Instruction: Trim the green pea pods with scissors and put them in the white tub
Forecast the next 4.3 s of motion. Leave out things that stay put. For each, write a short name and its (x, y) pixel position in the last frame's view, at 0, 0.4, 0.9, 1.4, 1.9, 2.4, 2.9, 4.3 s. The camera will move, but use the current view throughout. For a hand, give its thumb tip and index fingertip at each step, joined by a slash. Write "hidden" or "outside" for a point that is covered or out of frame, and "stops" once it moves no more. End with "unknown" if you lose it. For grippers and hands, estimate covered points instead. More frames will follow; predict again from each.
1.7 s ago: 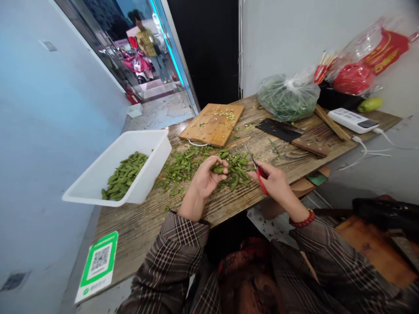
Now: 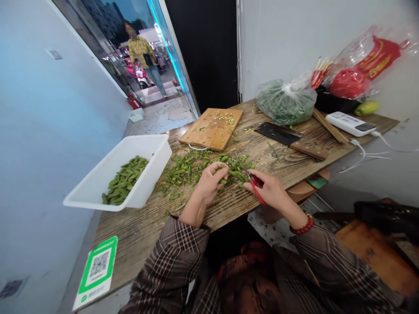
red-handled scissors: (253, 183) (246, 183) (252, 180) (270, 168) (270, 170) (267, 170) (247, 180) (238, 182)
handful of green pea pods: (224, 178) (225, 178) (221, 176) (111, 154) hidden hidden hidden hidden
handful of green pea pods: hidden hidden hidden hidden hidden (208, 166) (221, 172) (218, 176)
left hand: (232, 169)/(228, 171) (230, 169)/(227, 170) (224, 166)/(222, 168) (128, 156)/(125, 150) (205, 169)/(203, 172) (215, 168)/(212, 168) (226, 173)/(225, 170) (222, 172)/(217, 171)
right hand: (244, 185)/(245, 175) (239, 188)/(239, 176) (245, 181)/(246, 172) (261, 168)/(260, 164) (260, 170)/(259, 165) (259, 170)/(257, 165) (240, 187)/(239, 174) (230, 189)/(231, 175)

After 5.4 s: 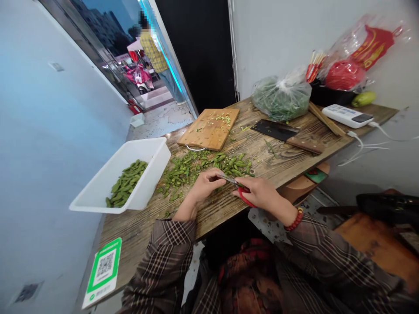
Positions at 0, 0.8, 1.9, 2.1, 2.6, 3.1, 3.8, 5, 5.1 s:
red-handled scissors: (238, 186) (274, 158) (263, 169) (262, 168) (260, 168) (272, 158) (259, 171) (255, 175) (254, 175)
handful of green pea pods: (216, 178) (229, 157) (242, 157) (242, 160) (248, 161) (226, 163) (231, 163) (234, 169) (235, 170)
left hand: (228, 181)/(226, 182) (234, 161)/(232, 162) (252, 161)/(243, 159) (250, 155)/(241, 153) (250, 155)/(241, 155) (234, 165)/(234, 165) (240, 167)/(236, 162) (242, 164)/(236, 162) (243, 165)/(238, 164)
right hand: (234, 194)/(233, 183) (267, 158)/(263, 154) (256, 173)/(255, 168) (255, 174)/(254, 163) (255, 171)/(253, 164) (266, 159)/(262, 154) (254, 177)/(252, 167) (248, 182)/(247, 169) (247, 183)/(246, 169)

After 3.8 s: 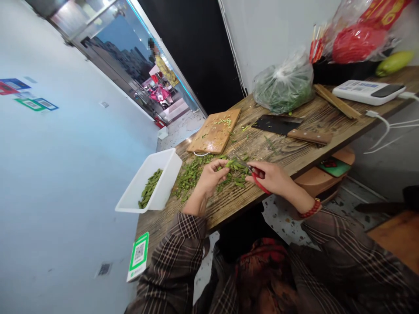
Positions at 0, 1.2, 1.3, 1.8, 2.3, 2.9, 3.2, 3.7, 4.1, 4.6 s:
red-handled scissors: (253, 171) (248, 175) (247, 175) (248, 173) (258, 164) (259, 165) (257, 167) (243, 176) stops
handful of green pea pods: (223, 167) (225, 172) (225, 173) (220, 174) (210, 162) (213, 165) (217, 166) (221, 172) stops
left hand: (231, 169)/(229, 165) (230, 167)/(227, 165) (231, 168)/(229, 167) (223, 165)/(223, 164) (216, 160)/(212, 163) (221, 165)/(217, 164) (225, 168)/(224, 164) (233, 175)/(232, 173) (233, 176)/(229, 173) (227, 166)/(223, 166)
right hand: (247, 178)/(246, 167) (240, 183)/(241, 170) (239, 183)/(240, 170) (242, 179)/(243, 170) (249, 169)/(249, 161) (250, 169)/(250, 161) (248, 171)/(248, 163) (237, 185)/(237, 174) (239, 183)/(240, 176) (235, 184)/(237, 171)

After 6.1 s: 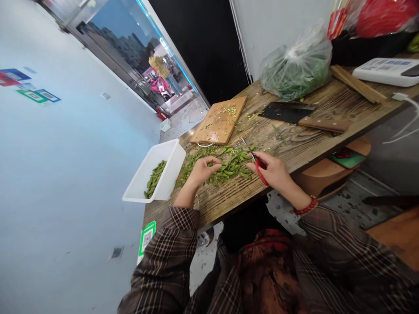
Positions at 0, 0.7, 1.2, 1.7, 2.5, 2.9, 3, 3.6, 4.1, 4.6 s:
red-handled scissors: (256, 162) (250, 170) (248, 174) (249, 169) (253, 165) (259, 162) (258, 162) (259, 160) (253, 165) (250, 171)
handful of green pea pods: (213, 164) (216, 164) (222, 168) (221, 169) (212, 165) (141, 162) hidden hidden hidden hidden
handful of green pea pods: hidden hidden hidden hidden hidden hidden hidden (218, 149) (232, 160) (236, 168)
left hand: (223, 165)/(221, 165) (228, 165)/(225, 162) (236, 169)/(232, 169) (227, 160)/(223, 161) (215, 156)/(211, 155) (151, 164)/(145, 159) (156, 164)/(151, 159) (221, 153)/(220, 154) (237, 156)/(236, 157) (239, 163)/(238, 167)
right hand: (248, 166)/(248, 158) (243, 175)/(243, 164) (239, 179)/(241, 172) (241, 176)/(243, 164) (245, 169)/(245, 161) (250, 166)/(249, 158) (250, 166)/(249, 158) (251, 164)/(250, 157) (245, 171)/(245, 159) (242, 177)/(240, 168)

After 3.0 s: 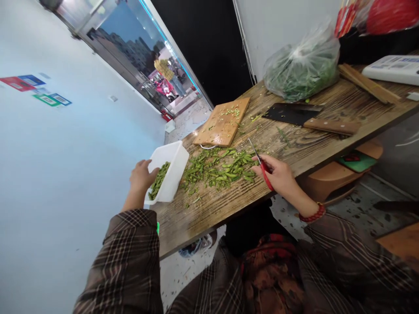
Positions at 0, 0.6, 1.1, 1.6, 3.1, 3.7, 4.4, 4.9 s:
red-handled scissors: (262, 165) (263, 162) (256, 168) (253, 174) (263, 160) (267, 159) (262, 163) (246, 173)
handful of green pea pods: hidden (221, 151) (234, 163) (239, 171) (217, 148) (225, 151) (221, 158) (228, 166)
left hand: (159, 166)/(155, 160) (224, 155)/(223, 155) (239, 159)/(239, 160) (242, 166)/(241, 170) (219, 143)/(218, 144) (227, 153)/(230, 153) (230, 160)/(229, 156) (237, 167)/(235, 164)
right hand: (253, 169)/(252, 160) (254, 167)/(253, 159) (248, 174)/(248, 162) (245, 180)/(243, 170) (254, 165)/(254, 157) (257, 162)/(257, 154) (253, 169)/(253, 159) (239, 181)/(240, 168)

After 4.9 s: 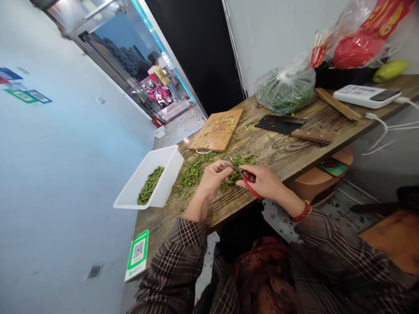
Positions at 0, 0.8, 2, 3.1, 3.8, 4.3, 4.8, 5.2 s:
red-handled scissors: (243, 175) (250, 172) (258, 163) (243, 176) (245, 174) (244, 175) (253, 168) (254, 168)
handful of green pea pods: (227, 168) (226, 168) (218, 166) (222, 171) (221, 169) (231, 172) (149, 166) hidden
left hand: (235, 169)/(232, 167) (231, 165)/(227, 164) (222, 163)/(222, 164) (234, 173)/(232, 170) (225, 165)/(221, 165) (235, 167)/(229, 167) (159, 166)/(155, 164) (212, 177)/(214, 176)
right hand: (236, 183)/(236, 171) (242, 179)/(244, 169) (251, 168)/(250, 160) (236, 185)/(236, 174) (237, 183)/(239, 170) (238, 182)/(238, 173) (247, 171)/(247, 164) (246, 172)/(246, 165)

